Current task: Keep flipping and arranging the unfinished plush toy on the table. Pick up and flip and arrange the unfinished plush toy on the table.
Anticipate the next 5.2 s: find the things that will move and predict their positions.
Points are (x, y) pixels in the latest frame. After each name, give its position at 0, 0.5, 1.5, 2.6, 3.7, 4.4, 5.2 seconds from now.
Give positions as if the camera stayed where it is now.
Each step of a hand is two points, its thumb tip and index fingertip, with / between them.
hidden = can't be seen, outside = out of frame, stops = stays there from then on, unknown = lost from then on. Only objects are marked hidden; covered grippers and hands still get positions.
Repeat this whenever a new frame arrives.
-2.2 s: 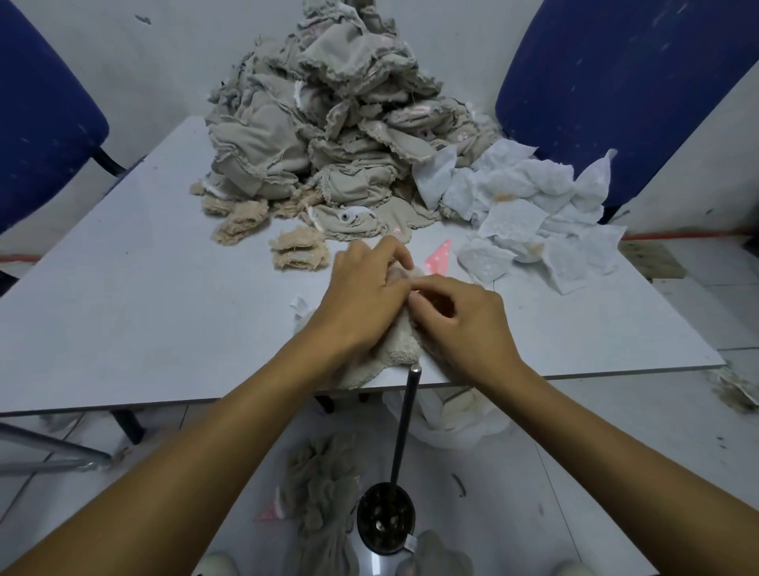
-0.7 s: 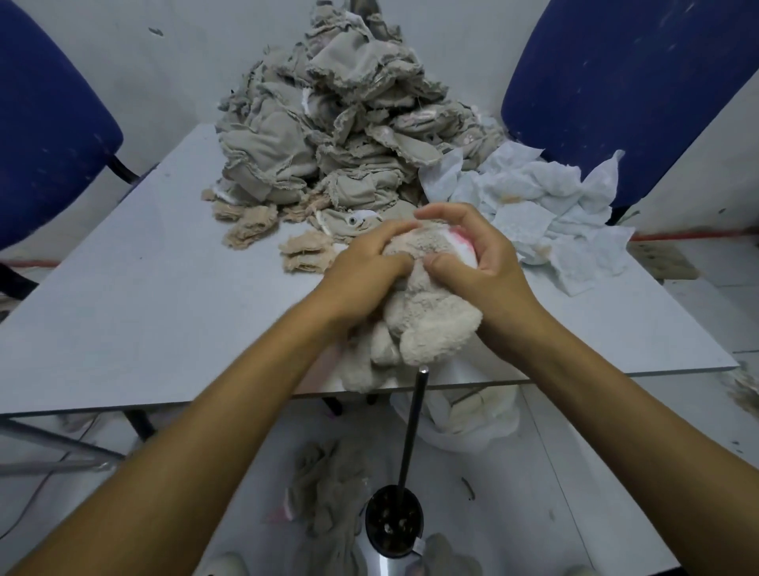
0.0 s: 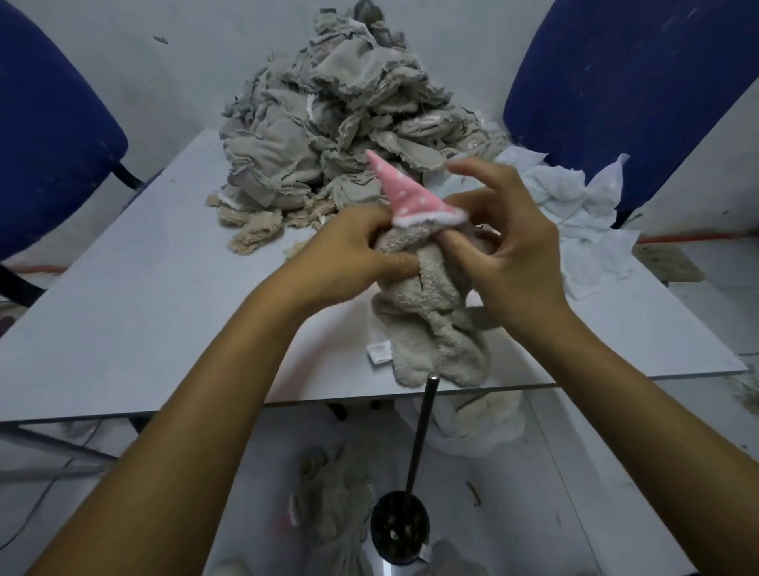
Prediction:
grey plush toy with pink hat: (427, 285) (424, 248) (415, 259) hidden outside stops
small tan plush piece: (316, 267) (316, 267) (316, 267) (371, 295) (401, 313) (411, 294) (425, 291)
small tan plush piece: (296, 249) (296, 249) (296, 249) (364, 272) (393, 281) hidden hidden
left hand: (412, 268)/(418, 237) (402, 233)/(392, 205) (369, 190)/(375, 177) (362, 313)/(377, 279) (378, 291)/(380, 262) (398, 271)/(402, 287) (415, 289)/(425, 304)
right hand: (439, 230)/(449, 167) (453, 224)/(453, 191) (470, 208)/(479, 165) (410, 303)/(390, 285) (430, 307)/(416, 305) (418, 296)/(405, 302) (445, 290)/(417, 297)

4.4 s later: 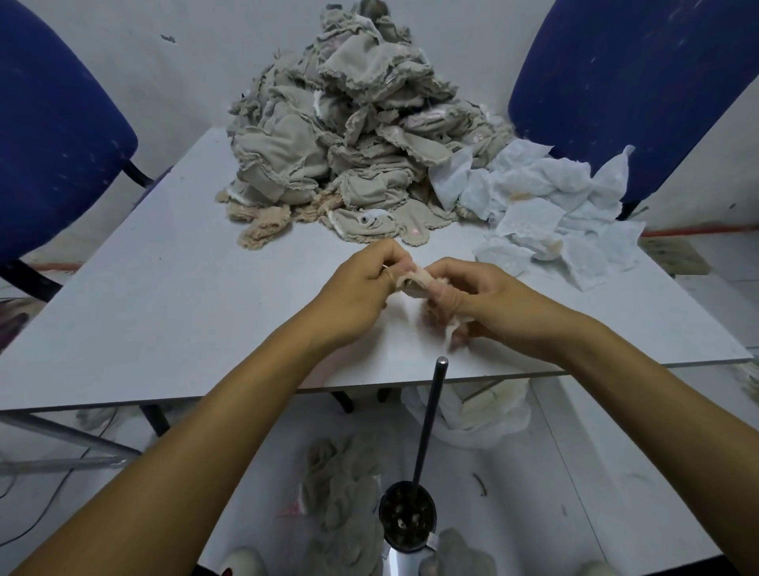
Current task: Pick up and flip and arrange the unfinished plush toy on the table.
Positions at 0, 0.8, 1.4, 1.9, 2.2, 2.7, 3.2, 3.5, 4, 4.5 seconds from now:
small tan plush piece: (419, 285) (434, 282) (451, 338) (445, 353) (445, 368) (443, 352) (448, 293) (442, 294) (440, 290) (424, 297)
left hand: (406, 262)/(410, 278) (423, 279)/(433, 294) (433, 355)/(425, 336) (426, 364)/(416, 353) (431, 387)/(416, 368) (425, 362)/(421, 340) (431, 297)/(422, 304) (424, 286)/(416, 295) (424, 292)/(415, 289) (406, 291)/(407, 288)
right hand: (426, 286)/(413, 292) (453, 278)/(425, 286) (469, 364)/(473, 344) (462, 372)/(464, 364) (466, 388)/(461, 377) (459, 362)/(460, 350) (443, 288)/(464, 292) (441, 296)/(457, 295) (443, 285)/(451, 274) (418, 304)/(423, 288)

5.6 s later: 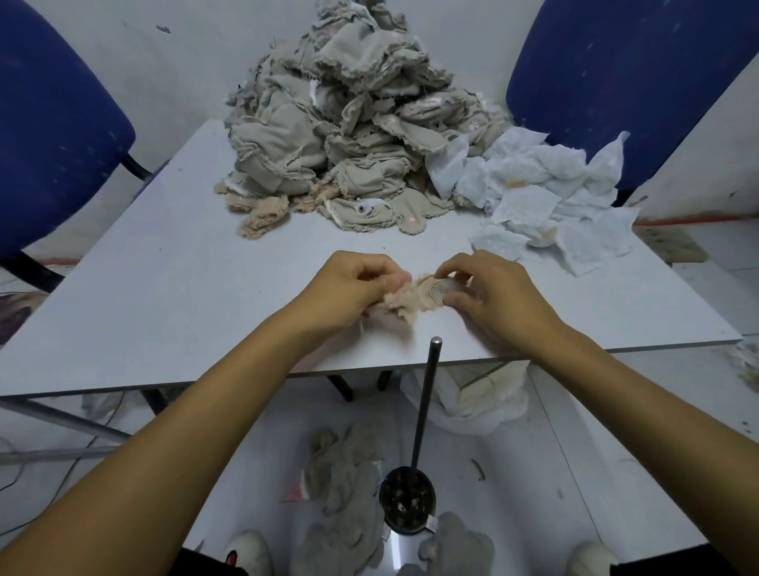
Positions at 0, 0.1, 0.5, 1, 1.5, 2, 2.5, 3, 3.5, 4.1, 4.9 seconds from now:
small tan plush piece: (394, 306) (381, 354) (393, 560) stops
small tan plush piece: (432, 291) (425, 293) (423, 297) (428, 281) (437, 275) (439, 282) (440, 306) (432, 333) (435, 354) (440, 354) (423, 272)
left hand: (406, 272)/(409, 294) (415, 264)/(416, 311) (422, 296)/(422, 278) (425, 293)/(429, 268) (429, 289)/(438, 267) (425, 267)/(441, 277) (435, 321)/(420, 298) (425, 327)/(416, 321) (421, 331)/(418, 343) (424, 370)/(424, 365) (406, 288)/(407, 279)
right hand: (440, 294)/(435, 276) (436, 290)/(434, 277) (419, 276)/(422, 283) (445, 272)/(444, 273) (441, 262)/(426, 268) (445, 242)/(418, 284) (446, 320)/(459, 307) (447, 330)/(457, 330) (447, 349)/(456, 349) (447, 360)/(451, 362) (434, 278)/(449, 277)

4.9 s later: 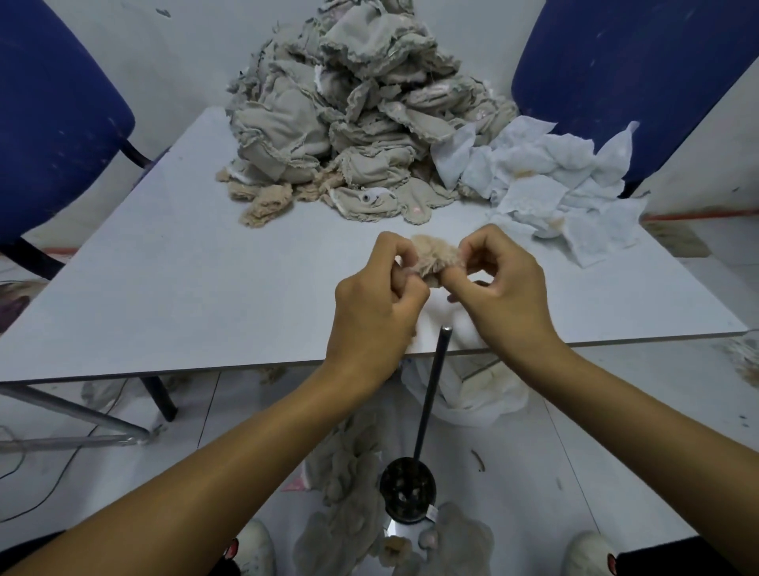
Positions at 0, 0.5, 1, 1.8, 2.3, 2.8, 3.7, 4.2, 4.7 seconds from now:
small tan plush piece: (433, 258) (413, 262) (397, 443) stops
small tan plush piece: hidden hidden hidden hidden (356, 345) (358, 342) (382, 284) (443, 278) (454, 293)
inside-out grey plush toy: (387, 202) (387, 202) (387, 202) (390, 223) (402, 234) (415, 227) stops
inside-out grey plush piece: hidden hidden (375, 167) (392, 190) stops
left hand: (413, 276)/(415, 266) (406, 267)/(401, 244) (379, 285)/(411, 284) (363, 235)/(379, 203) (369, 233)/(355, 206) (360, 264)/(382, 245) (378, 271)/(377, 275) (430, 271)/(418, 279) (439, 282)/(427, 288)
right hand: (442, 266)/(457, 265) (430, 285)/(429, 263) (413, 244)/(412, 215) (383, 286)/(403, 240) (433, 232)/(443, 220) (367, 317)/(353, 312) (385, 299)/(384, 275) (452, 292)/(458, 279) (473, 294)/(476, 296)

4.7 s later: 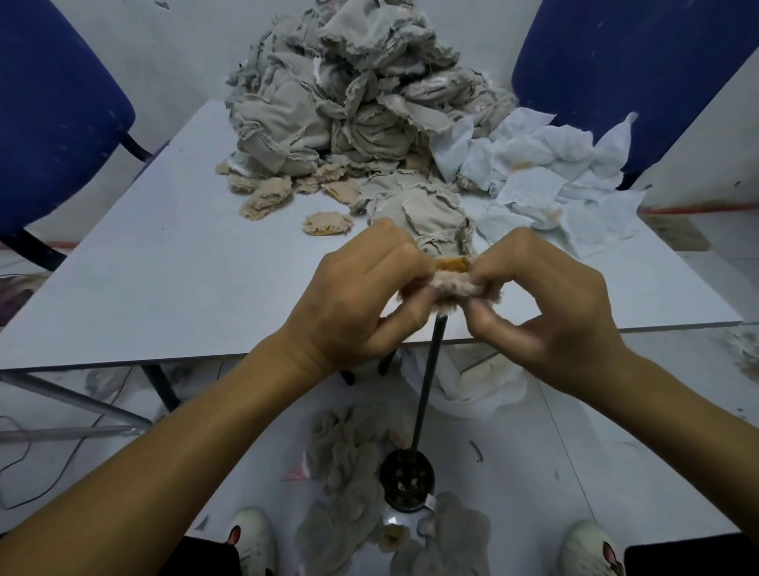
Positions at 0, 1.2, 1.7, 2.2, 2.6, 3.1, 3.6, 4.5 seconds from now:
small tan plush piece: (451, 281) (444, 335) (442, 333) (448, 320) (444, 333) (431, 260) (433, 263) hidden
inside-out grey plush toy: (427, 220) (427, 220) (427, 220) (427, 220) (427, 220) (427, 220) (427, 220) (411, 215)
left hand: (435, 269)/(423, 275) (416, 348)/(422, 339) (410, 327)/(422, 326) (413, 312)/(422, 318) (416, 342)/(416, 340) (426, 265)/(417, 262) (422, 251)/(411, 264) (409, 271)/(415, 266)
right hand: (469, 282)/(472, 284) (449, 342)/(455, 338) (442, 322)/(449, 319) (451, 317)/(465, 320) (435, 347)/(443, 326) (439, 258)/(438, 269) (423, 266)/(436, 281) (438, 256)/(435, 250)

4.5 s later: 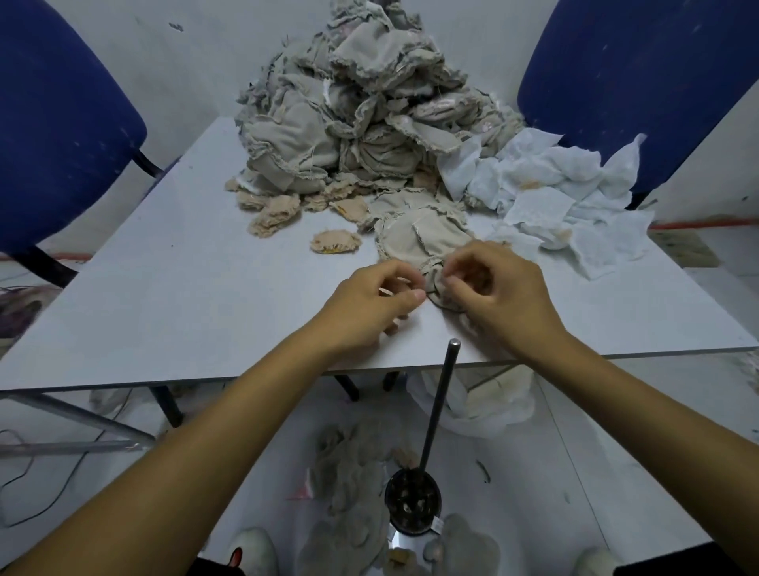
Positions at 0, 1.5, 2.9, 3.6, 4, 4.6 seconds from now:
inside-out grey plush toy: (425, 247) (398, 235) (424, 311) (460, 300) (457, 358) (461, 374)
left hand: (418, 293)/(424, 288) (382, 236)/(381, 215) (441, 299)/(426, 319) (443, 288)/(423, 276) (420, 367)/(421, 360) (430, 360)/(415, 359)
right hand: (447, 278)/(445, 272) (410, 302)/(405, 285) (433, 304)/(427, 293) (461, 307)/(469, 295) (461, 355)/(470, 353) (466, 353)/(470, 344)

